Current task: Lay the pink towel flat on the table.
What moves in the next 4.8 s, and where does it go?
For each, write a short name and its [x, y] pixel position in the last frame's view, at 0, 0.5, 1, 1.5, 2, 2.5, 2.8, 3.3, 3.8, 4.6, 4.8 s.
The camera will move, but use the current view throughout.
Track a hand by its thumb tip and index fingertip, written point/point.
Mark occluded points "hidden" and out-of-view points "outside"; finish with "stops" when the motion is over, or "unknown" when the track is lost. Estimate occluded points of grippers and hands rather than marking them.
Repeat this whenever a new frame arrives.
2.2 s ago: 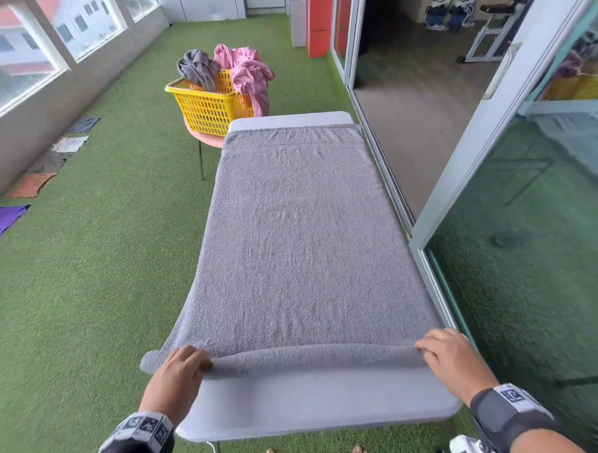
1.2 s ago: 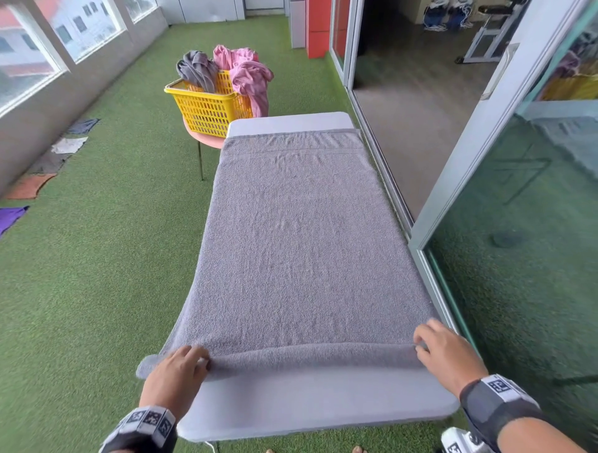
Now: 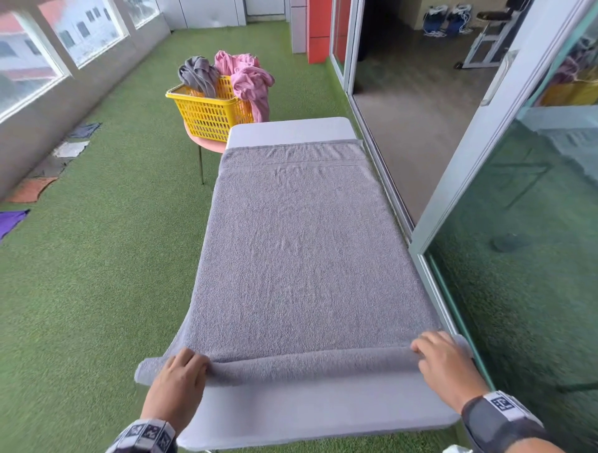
grey towel: [301, 263] [301, 268] [303, 265] [302, 270] [302, 271] [302, 275] [302, 277] [302, 273] [303, 281] [302, 278] [301, 284]
left hand: [204, 370]/[207, 374] [206, 397]/[202, 396] [200, 374]/[205, 369] [206, 389]/[203, 391] [206, 373]/[209, 370] [206, 391]/[202, 393] [209, 379]/[203, 390] [208, 389]/[212, 371] [208, 384]/[200, 392] [209, 395]/[207, 386] [207, 388]/[199, 395]
right hand: [423, 363]/[410, 357] [420, 366]/[434, 378] [427, 364]/[417, 358] [419, 365]/[429, 375] [425, 363]/[414, 359] [416, 362]/[425, 372] [413, 352]/[423, 365] [423, 372]/[409, 351] [416, 356]/[430, 374] [420, 366]/[415, 359] [417, 362]/[429, 372]

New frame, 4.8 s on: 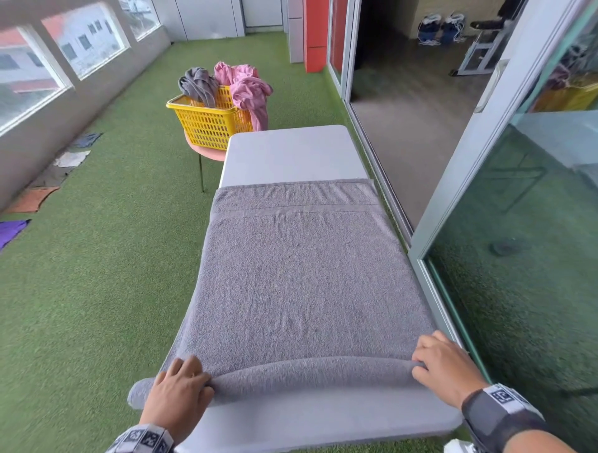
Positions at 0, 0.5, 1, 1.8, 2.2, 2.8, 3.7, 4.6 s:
grey towel: [301, 290] [301, 289] [302, 294] [302, 290] [301, 299] [302, 299] [301, 309] [301, 319]
left hand: [208, 396]/[200, 403] [205, 381]/[210, 379] [208, 395]/[206, 396] [207, 392]/[211, 374] [207, 395]/[202, 399] [207, 375]/[211, 374] [210, 380]/[208, 377] [214, 395]/[204, 397]
right hand: [417, 367]/[429, 377] [422, 364]/[414, 363] [419, 370]/[425, 375] [421, 372]/[410, 356] [412, 362]/[420, 374] [420, 358]/[414, 357] [417, 355]/[416, 360] [414, 361]/[424, 378]

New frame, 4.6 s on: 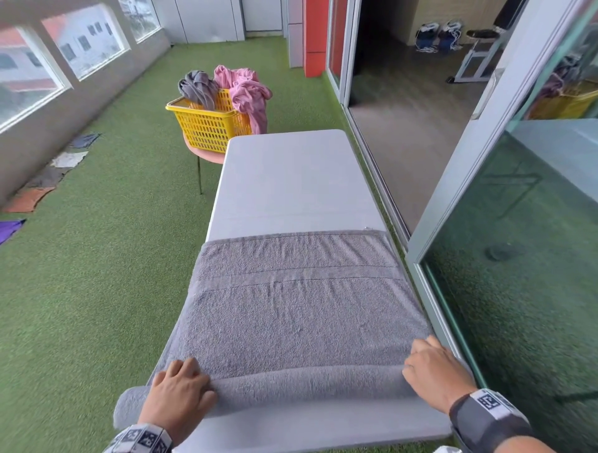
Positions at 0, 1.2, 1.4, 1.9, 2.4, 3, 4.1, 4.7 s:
grey towel: [299, 322] [297, 329] [298, 327] [297, 329] [298, 333] [299, 336] [298, 344] [297, 353]
left hand: [210, 399]/[200, 401] [210, 391]/[207, 387] [209, 379]/[209, 381] [211, 406]/[210, 389] [209, 386]/[213, 379] [211, 394]/[204, 394] [215, 394]/[213, 383] [218, 365]/[216, 370]
right hand: [411, 366]/[421, 382] [409, 361]/[410, 369] [413, 360]/[413, 360] [415, 380]/[417, 380] [413, 355]/[409, 356] [412, 375]/[413, 370] [410, 377]/[406, 364] [411, 347]/[412, 349]

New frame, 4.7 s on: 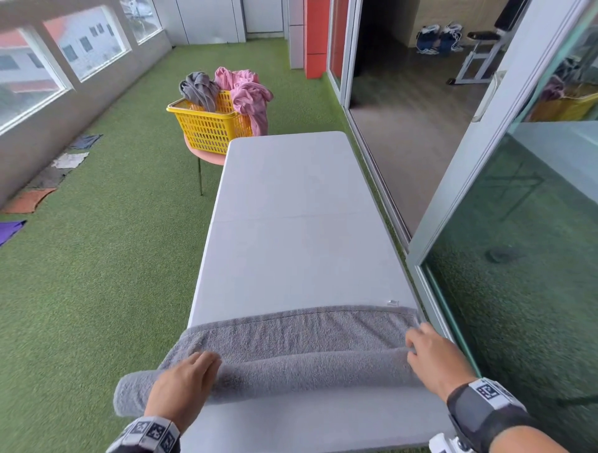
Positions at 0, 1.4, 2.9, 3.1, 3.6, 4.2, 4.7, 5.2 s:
grey towel: [297, 357] [297, 352] [293, 375] [272, 378] [162, 383] [7, 387] outside [96, 168]
left hand: [218, 369]/[216, 374] [208, 391]/[214, 358] [265, 404]/[280, 339] [247, 404]/[256, 344] [146, 424]/[142, 354] outside outside [86, 185]/[96, 162]
right hand: [412, 351]/[413, 353] [414, 369]/[398, 340] [324, 401]/[312, 338] [304, 397]/[294, 342] [204, 388]/[188, 336] [62, 381]/[45, 334] [35, 291]/[33, 256] [123, 183]/[125, 161]

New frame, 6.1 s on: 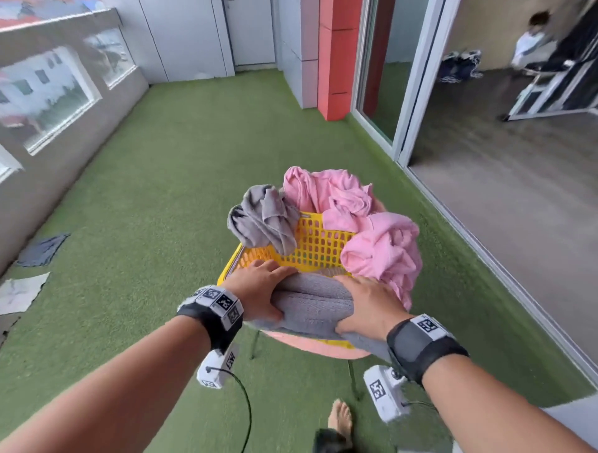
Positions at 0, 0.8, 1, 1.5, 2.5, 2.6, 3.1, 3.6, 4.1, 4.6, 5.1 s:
grey towel: [312, 305] [302, 280] [300, 291] [309, 282] stops
pink towel: [384, 252] [384, 252] [384, 252] [384, 252] [385, 233] [386, 230] [386, 230] [386, 216] [388, 233] [385, 230] [422, 221]
left hand: [283, 318]/[296, 269] [285, 279]/[296, 266] [284, 286]/[293, 276] [305, 258]/[309, 258] [399, 181]/[389, 185] [404, 176]/[391, 181] [376, 179]/[369, 179] [380, 183]/[378, 183] [389, 205]/[394, 205] [405, 184]/[400, 186] [403, 183]/[398, 187]
right hand: [337, 329]/[335, 276] [314, 290]/[321, 276] [312, 295]/[318, 282] [325, 251]/[327, 248] [407, 206]/[407, 205] [408, 209]/[410, 208] [417, 218]/[417, 218] [397, 172]/[396, 178] [421, 190]/[413, 193] [400, 202]/[413, 187] [473, 174]/[470, 176]

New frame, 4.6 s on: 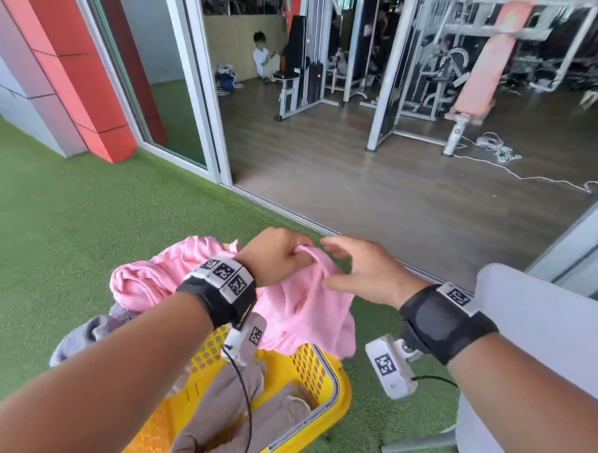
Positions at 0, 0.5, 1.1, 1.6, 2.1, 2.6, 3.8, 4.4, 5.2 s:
pink towel: [306, 308] [339, 278] [332, 272] [320, 278] [298, 206] hidden hidden hidden hidden
left hand: [311, 257]/[306, 260] [302, 250]/[297, 257] [260, 245]/[258, 257] [248, 241]/[218, 248] unknown
right hand: [323, 284]/[319, 255] [379, 225]/[376, 227] [385, 217]/[375, 217] [398, 186]/[402, 192] [357, 88]/[350, 41] unknown

